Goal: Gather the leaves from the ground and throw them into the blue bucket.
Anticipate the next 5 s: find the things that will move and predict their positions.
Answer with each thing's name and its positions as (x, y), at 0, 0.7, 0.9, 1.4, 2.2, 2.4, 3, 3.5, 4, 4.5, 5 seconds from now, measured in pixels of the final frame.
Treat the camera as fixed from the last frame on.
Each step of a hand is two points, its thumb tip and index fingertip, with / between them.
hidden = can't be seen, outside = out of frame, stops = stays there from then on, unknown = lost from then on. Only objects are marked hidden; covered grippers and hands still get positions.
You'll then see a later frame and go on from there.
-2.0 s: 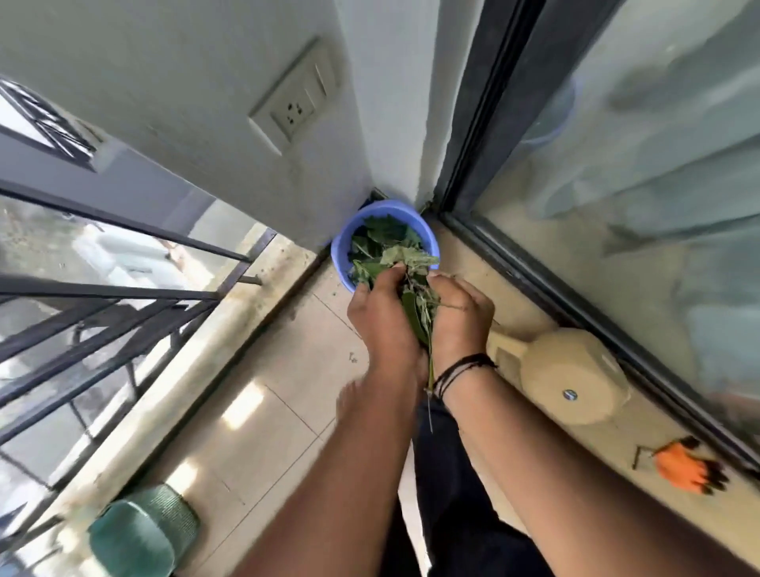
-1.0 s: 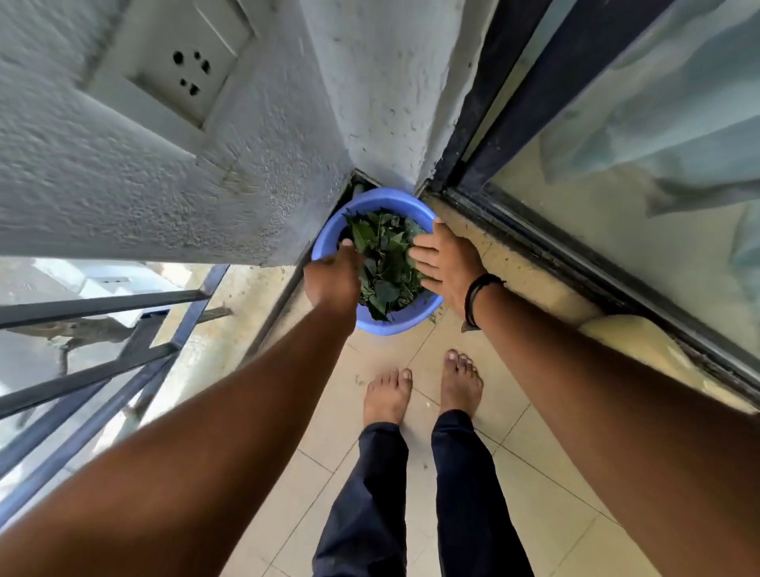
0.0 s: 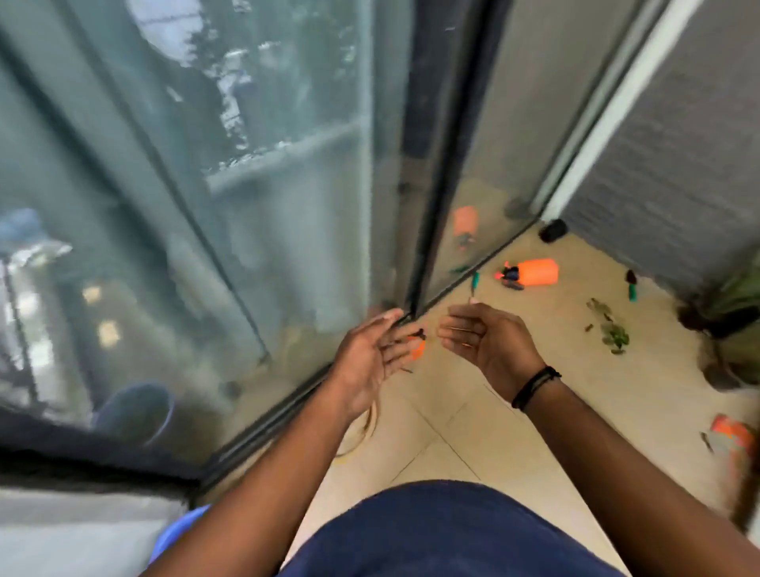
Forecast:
left hand: (404, 313)/(417, 309) (694, 272)/(701, 276) (704, 267)/(709, 274) (736, 252)/(742, 257) (579, 331)/(583, 304) (579, 320)/(581, 293) stops
right hand: (478, 306)/(460, 314) outside/(743, 298) outside/(754, 284) outside/(759, 259) (619, 361)/(641, 364) (623, 339)/(642, 346) (610, 315)/(613, 311) (591, 307)/(594, 304) (592, 340)/(590, 332) (610, 332)/(627, 334) (597, 335)/(598, 316)

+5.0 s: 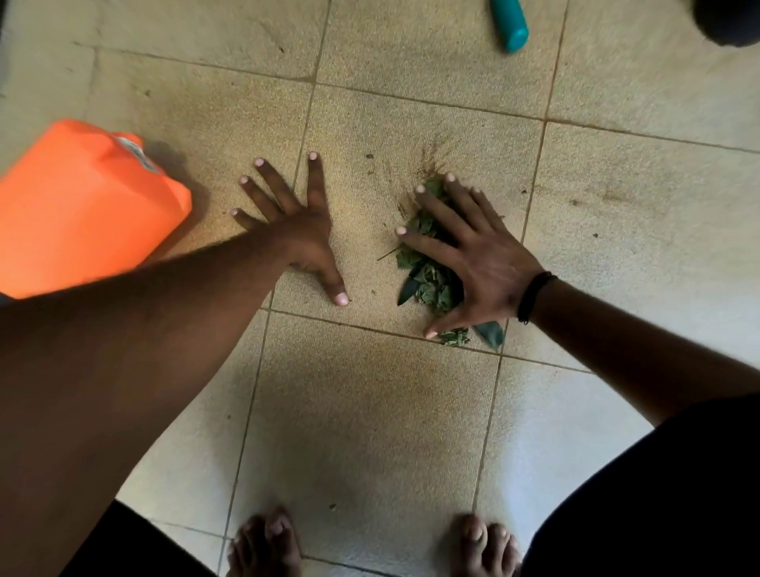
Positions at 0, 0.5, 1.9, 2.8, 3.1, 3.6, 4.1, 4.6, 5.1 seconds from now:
bunch of green and dried leaves: (435, 269) (436, 274) (590, 213) (550, 224) (460, 223) (357, 222) (340, 234) stops
left hand: (349, 312)/(307, 158) (351, 311)/(308, 158) (489, 185)/(482, 168) (620, 147)/(602, 170) unknown
right hand: (423, 329)/(401, 229) (431, 342)/(398, 252) (613, 137)/(606, 162) (607, 167)/(565, 176) (570, 169)/(560, 141) (529, 272)/(548, 224) (472, 214)/(461, 189) (414, 230)/(411, 225) (431, 254)/(435, 247)

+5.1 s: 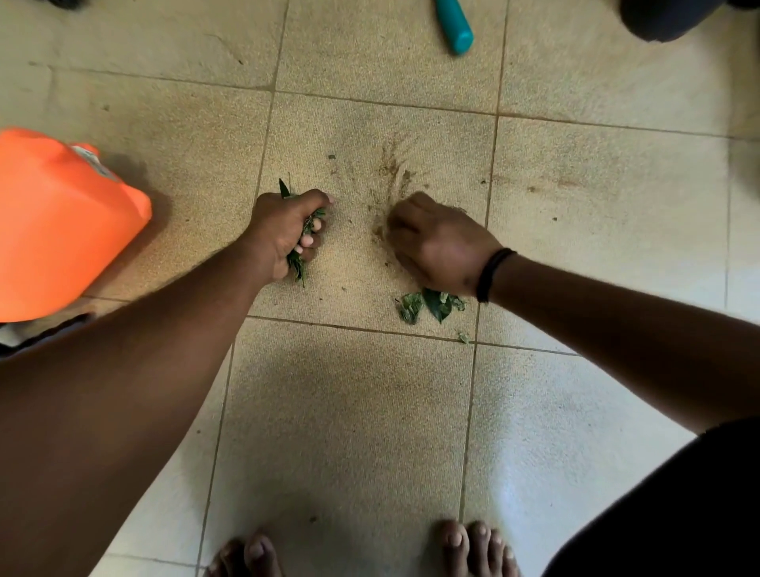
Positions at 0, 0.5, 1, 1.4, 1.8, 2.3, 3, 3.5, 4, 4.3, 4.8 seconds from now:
bunch of green and dried leaves: (304, 232) (304, 231) (303, 233) (305, 232) (305, 233) (305, 233) (430, 224) (462, 211) (447, 199) (445, 191) (437, 189)
left hand: (332, 202)/(326, 212) (333, 201)/(323, 213) (331, 201)/(323, 213) (330, 202)/(324, 212) (330, 203)/(326, 212) (332, 203)/(327, 210) (424, 177)/(432, 195) (461, 169)/(494, 191) (439, 174)/(455, 177) (439, 159)/(471, 174) (430, 150)/(458, 166)
right hand: (398, 246)/(401, 240) (436, 264)/(438, 249) (417, 242)/(425, 213) (461, 202)/(460, 187) (459, 259)/(454, 240) (418, 250)/(432, 230) (500, 141)/(497, 191) (487, 155)/(461, 199) (458, 200)/(423, 199) (455, 197)/(450, 180) (455, 198)/(433, 187)

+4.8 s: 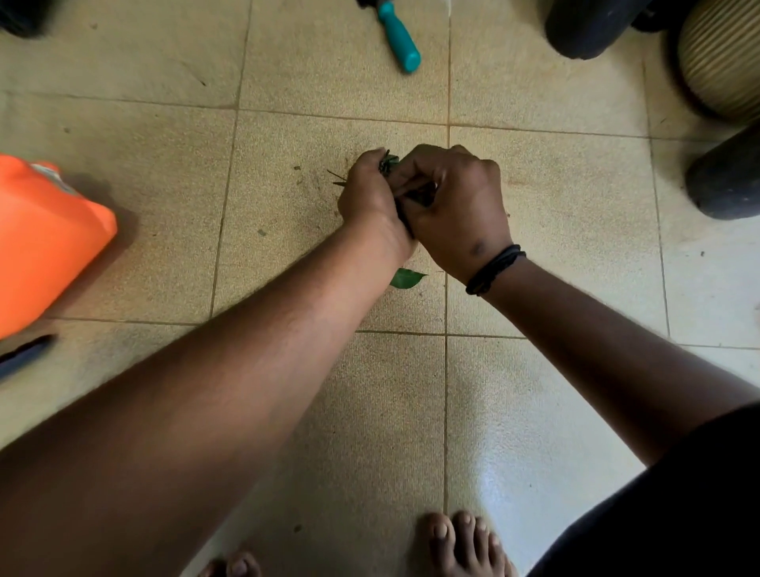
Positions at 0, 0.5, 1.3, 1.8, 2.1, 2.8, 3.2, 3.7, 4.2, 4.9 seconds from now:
bunch of green and dried leaves: (395, 188) (322, 205) (278, 232) (280, 231) (277, 230) (272, 226) (277, 226) (271, 224) hidden hidden
left hand: (387, 154)/(413, 167) (321, 172)/(314, 182) (290, 205)/(281, 214) (294, 204)/(284, 213) (293, 204)/(283, 212) (292, 204)/(282, 213) (293, 202)/(283, 211) (293, 205)/(285, 214) (300, 253)/(287, 268) unknown
right hand: (412, 194)/(391, 186) (464, 194)/(449, 182) (392, 281)/(384, 267) (418, 240)/(401, 221) (457, 251)/(447, 209) (453, 293)/(441, 288) (450, 256)/(435, 257) (443, 293)/(428, 285) (333, 278)/(327, 259) unknown

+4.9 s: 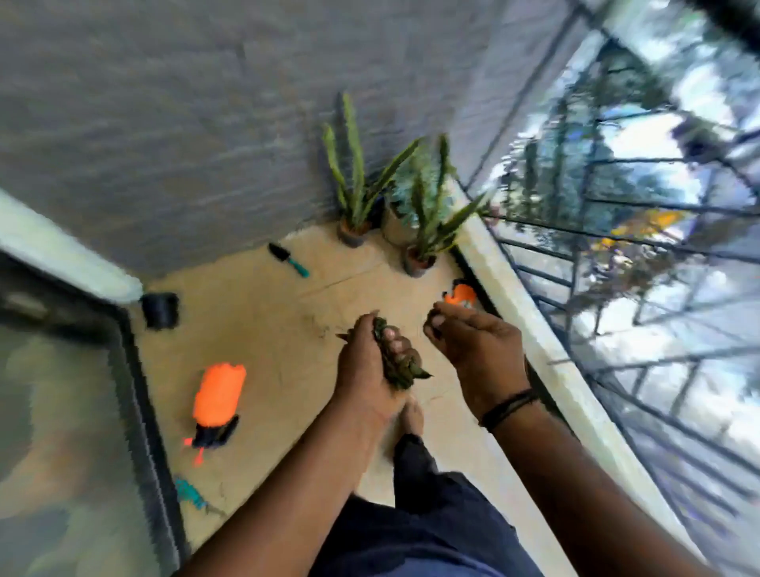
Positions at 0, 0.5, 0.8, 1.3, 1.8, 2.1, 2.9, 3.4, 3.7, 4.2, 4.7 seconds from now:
bunch of green and dried leaves: (393, 355) outside hidden hidden hidden hidden outside outside outside hidden hidden
left hand: (390, 313)/(396, 334) outside outside unknown
right hand: (446, 330)/(444, 315) outside outside unknown

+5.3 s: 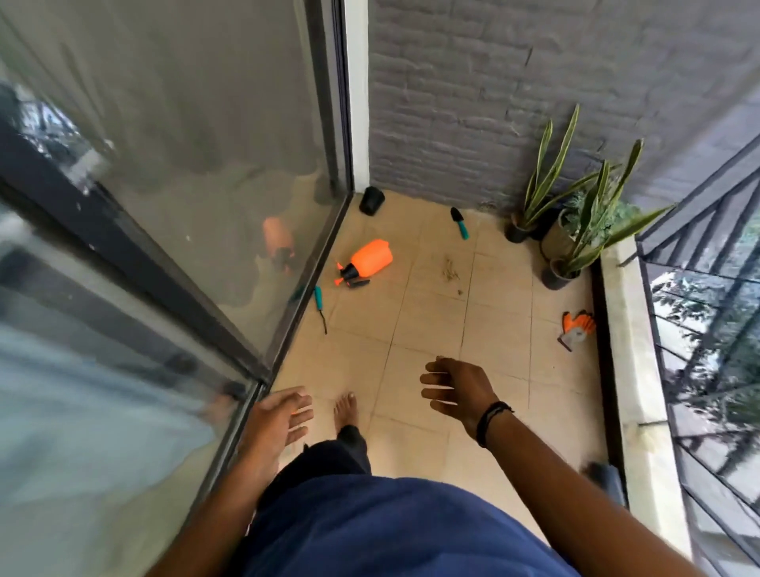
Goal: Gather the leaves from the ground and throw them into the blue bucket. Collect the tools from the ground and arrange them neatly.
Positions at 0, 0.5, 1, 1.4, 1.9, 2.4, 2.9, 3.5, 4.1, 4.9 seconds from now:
orange pump spray bottle: (368, 259) (368, 259) (368, 259) (368, 259) (380, 231) (396, 193) (509, 177) (695, 382) outside outside
left hand: (300, 395)/(306, 393) (296, 233)/(302, 235) (344, 176)/(344, 183) (348, 248)/(348, 245) unknown
right hand: (437, 361)/(425, 370) (401, 220)/(391, 228) (389, 166)/(383, 170) (373, 228)/(370, 230) unknown

